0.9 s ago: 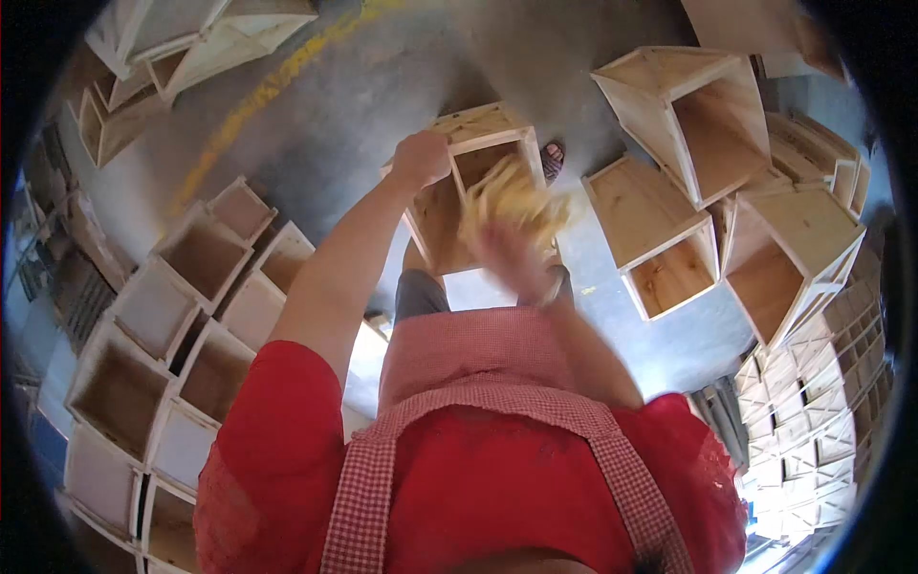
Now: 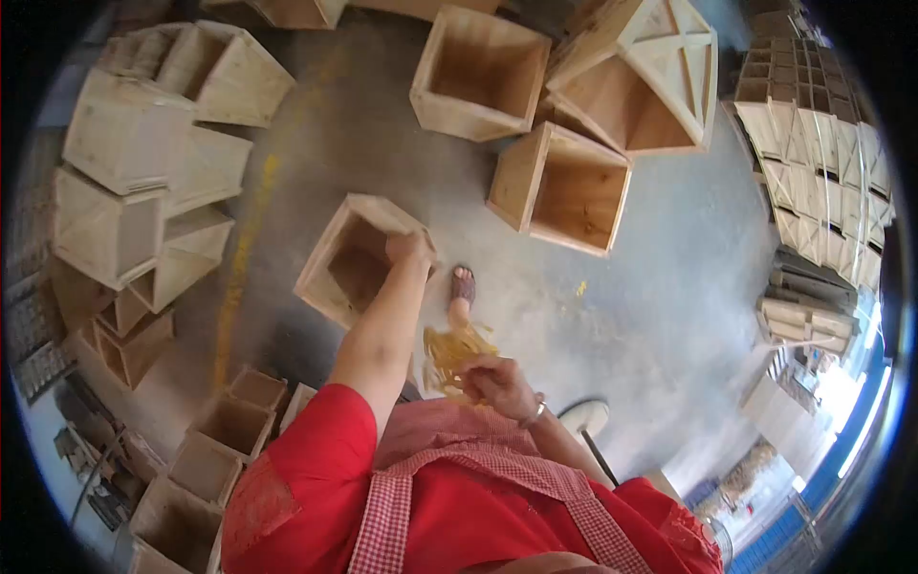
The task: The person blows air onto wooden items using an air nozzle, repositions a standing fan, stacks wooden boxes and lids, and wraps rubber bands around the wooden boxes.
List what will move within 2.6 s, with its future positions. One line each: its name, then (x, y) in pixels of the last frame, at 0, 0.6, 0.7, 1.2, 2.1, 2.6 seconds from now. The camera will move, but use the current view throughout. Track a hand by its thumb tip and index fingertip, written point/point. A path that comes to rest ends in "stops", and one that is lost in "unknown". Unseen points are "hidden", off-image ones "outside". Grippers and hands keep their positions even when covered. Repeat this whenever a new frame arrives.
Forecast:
light wooden box cabinet: (366, 261) (372, 429) (377, 465) (295, 480) (301, 189) outside
bunch of yellow rubber bands: (458, 357) (635, 241) (678, 302) (647, 329) (769, 279) (624, 281)
left hand: (422, 234)/(409, 235) (268, 512)/(256, 482) (262, 523)/(245, 501) (212, 536)/(202, 521) (204, 403)/(207, 372) (492, 110)/(493, 91)
right hand: (472, 380)/(463, 372) (606, 279)/(591, 268) (708, 301)/(688, 287) (613, 387)/(622, 363) (762, 249)/(772, 248) (605, 283)/(600, 267)

